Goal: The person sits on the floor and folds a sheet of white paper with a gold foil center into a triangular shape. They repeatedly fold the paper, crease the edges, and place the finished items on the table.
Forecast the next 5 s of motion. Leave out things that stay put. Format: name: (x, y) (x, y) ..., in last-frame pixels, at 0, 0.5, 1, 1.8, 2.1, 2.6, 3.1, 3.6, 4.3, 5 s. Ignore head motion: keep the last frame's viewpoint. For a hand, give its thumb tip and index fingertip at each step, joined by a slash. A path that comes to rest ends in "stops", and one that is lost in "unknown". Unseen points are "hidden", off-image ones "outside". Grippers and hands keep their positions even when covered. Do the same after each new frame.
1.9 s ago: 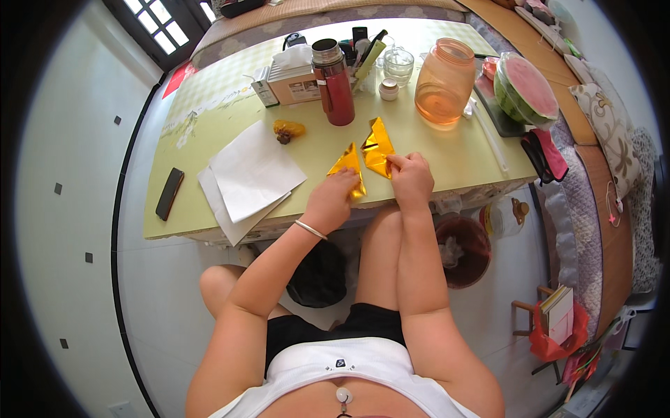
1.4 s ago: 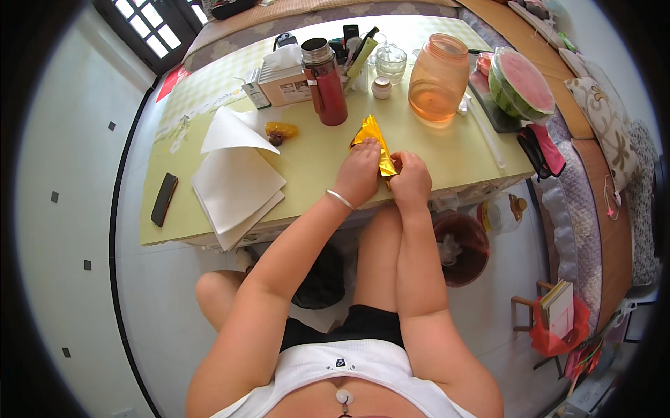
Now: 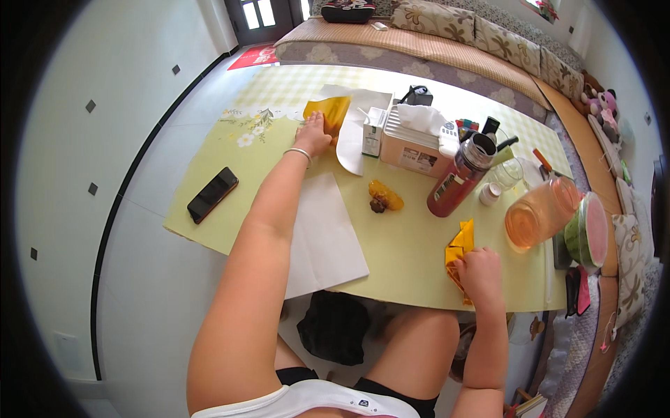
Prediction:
small yellow plastic packet with brown contents: (384, 196) (384, 196) (384, 196) (384, 196) (384, 196) (383, 194) (468, 248) (462, 255) stops
white-backed gold foil sheet: (328, 117) (344, 140) (339, 152) (330, 154) (329, 152) (326, 156) (327, 157) (326, 155) (349, 217) (358, 241)
white-backed foil sheet: (357, 123) (357, 123) (357, 123) (357, 123) (357, 123) (357, 123) (357, 123) (357, 123) (309, 152) (272, 215)
stack of white paper sheets: (323, 235) (323, 235) (323, 235) (313, 234) (310, 235) (308, 251) stops
left hand: (327, 136)/(317, 111) (330, 141)/(313, 126) (318, 163)/(297, 154) (302, 169)/(285, 165) (301, 197)/(284, 151) (301, 205)/(283, 159) (298, 203)/(281, 157) (301, 203)/(282, 156) (299, 198)/(292, 177) (310, 243)/(308, 246)
right hand: (459, 265)/(466, 266) (464, 257)/(468, 255) (462, 265)/(464, 258) (319, 294)/(310, 265) (289, 282)/(301, 247) (388, 208)/(386, 182) (469, 257)/(485, 239) (362, 235)/(365, 207) (358, 255)/(343, 241) (387, 248)/(382, 237)

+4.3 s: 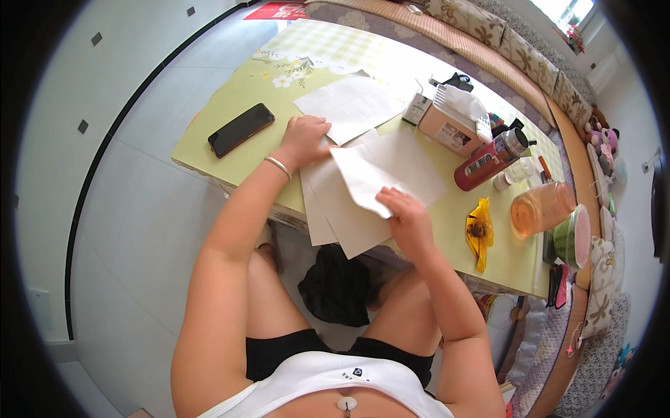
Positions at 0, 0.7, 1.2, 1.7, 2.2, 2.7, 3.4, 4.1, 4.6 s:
white-backed gold foil sheet: (389, 173) (394, 198) (375, 158) (345, 175) (347, 181) (401, 202) (408, 207) (408, 207) (403, 201)
white-backed foil sheet: (349, 107) (308, 158) (326, 180) hidden hidden hidden hidden hidden hidden
stack of white paper sheets: (338, 207) (338, 207) (338, 207) (338, 207) (351, 204) (403, 217) (406, 221) (401, 239) (401, 239)
left hand: (333, 148)/(328, 127) (348, 193)/(345, 195) (380, 234)/(380, 215) (305, 213)/(288, 211) (318, 211)/(318, 210) (355, 213)/(357, 209) (380, 228)/(376, 187) (362, 219)/(362, 217) (363, 199)/(359, 171)
right hand: (391, 212)/(380, 195) (420, 208)/(416, 198) (393, 196)/(381, 188) (395, 200)/(366, 192) (397, 205)/(379, 196) (442, 237)/(436, 222) (428, 246)/(423, 224) (428, 268)/(433, 233) (440, 211)/(442, 212)

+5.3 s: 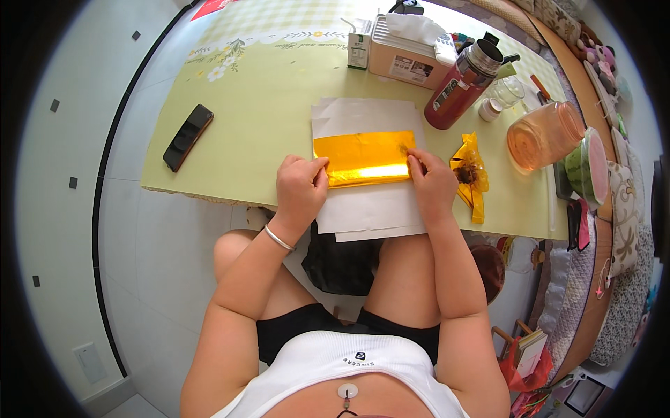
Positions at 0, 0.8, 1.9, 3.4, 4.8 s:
white-backed gold foil sheet: (364, 158) (366, 160) (367, 170) (370, 185) (375, 158)
left hand: (320, 168)/(326, 161) (344, 231)/(350, 177) (316, 161)/(317, 165) (337, 194)/(368, 186) (352, 179)/(358, 180)
right hand: (412, 157)/(412, 152) (374, 216)/(380, 170) (411, 153)/(410, 159) (392, 190)/(387, 165) (420, 199)/(419, 181)

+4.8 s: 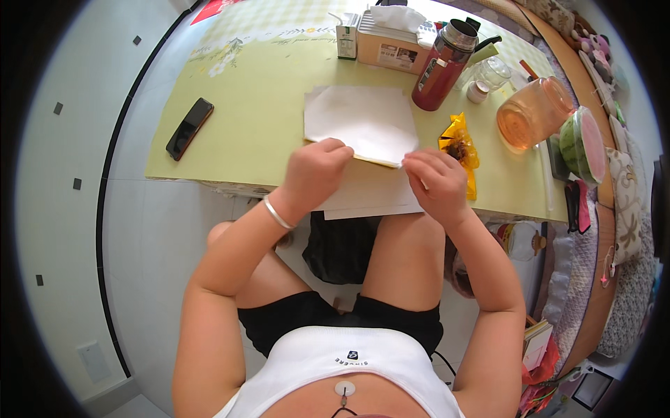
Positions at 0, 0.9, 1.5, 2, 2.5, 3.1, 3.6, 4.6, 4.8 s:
white-backed gold foil sheet: (363, 136) (358, 154) (363, 149) (365, 147) (362, 147) (365, 148) (357, 135) stops
left hand: (342, 157)/(348, 158) (330, 180)/(328, 178) (328, 145)/(321, 149) (361, 171)/(359, 145) (379, 208)/(366, 151) (353, 217)/(345, 155) (364, 174)/(359, 161) (370, 150)/(362, 155) (369, 150)/(361, 155)
right hand: (410, 175)/(407, 156) (389, 180)/(392, 176) (398, 139)/(408, 143) (395, 137)/(406, 141) (396, 136)/(407, 140) (385, 188)/(392, 149) (400, 166)/(400, 167) (368, 196)/(379, 146) (367, 197)/(378, 146)

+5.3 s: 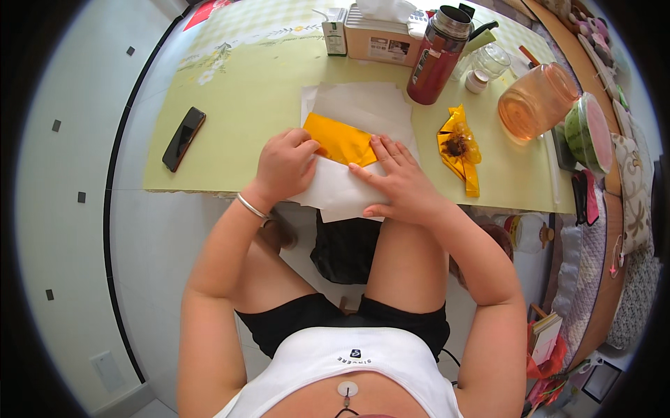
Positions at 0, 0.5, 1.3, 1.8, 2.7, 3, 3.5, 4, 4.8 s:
white-backed gold foil sheet: (343, 139) (351, 168) (344, 168) stops
left hand: (311, 159)/(317, 147) (323, 207)/(334, 187) (313, 198)/(323, 193) (321, 182)/(322, 170) (318, 199)/(325, 187) (313, 193)/(313, 191) (321, 164)/(317, 154) (322, 164)/(318, 155) (320, 197)/(336, 177)
right hand: (364, 210)/(353, 167) (385, 182)/(381, 176) (359, 209)/(345, 192) (347, 189)/(356, 187) (346, 197)/(352, 191) (346, 195)/(352, 192) (349, 190)/(338, 166) (339, 193)/(336, 167) (338, 195)/(338, 167)

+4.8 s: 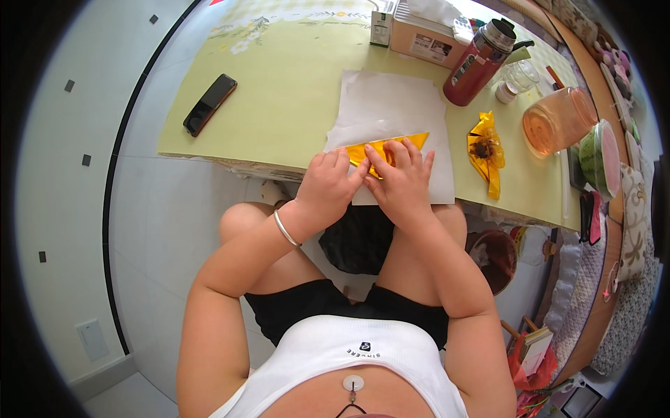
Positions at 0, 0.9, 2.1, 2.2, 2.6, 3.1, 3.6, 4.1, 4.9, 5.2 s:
small yellow plastic packet with brown contents: (484, 149) (484, 149) (484, 149) (484, 149) (484, 149) (484, 149) (484, 149) (487, 147) (520, 161) (520, 161)
white-backed gold foil sheet: (374, 154) (383, 154) (376, 141) (380, 135) (398, 145) (432, 167) (452, 162) (458, 149) (478, 148) (476, 148)
left hand: (348, 179)/(367, 161) (359, 146)/(360, 126) (336, 144)/(338, 139) (335, 140)/(337, 134) (351, 146)/(356, 137) (384, 138)/(385, 136) (433, 128)/(434, 116) (453, 114)/(460, 103) (479, 118)/(477, 105) (473, 120)/(472, 110)
right hand: (366, 179)/(370, 152) (404, 126)/(389, 104) (423, 155)/(420, 147) (425, 151)/(423, 144) (445, 163)/(439, 154) (469, 191)/(471, 184) (486, 186)/(493, 182) (489, 146)/(495, 150) (495, 161)/(500, 143) (491, 165)/(496, 150)

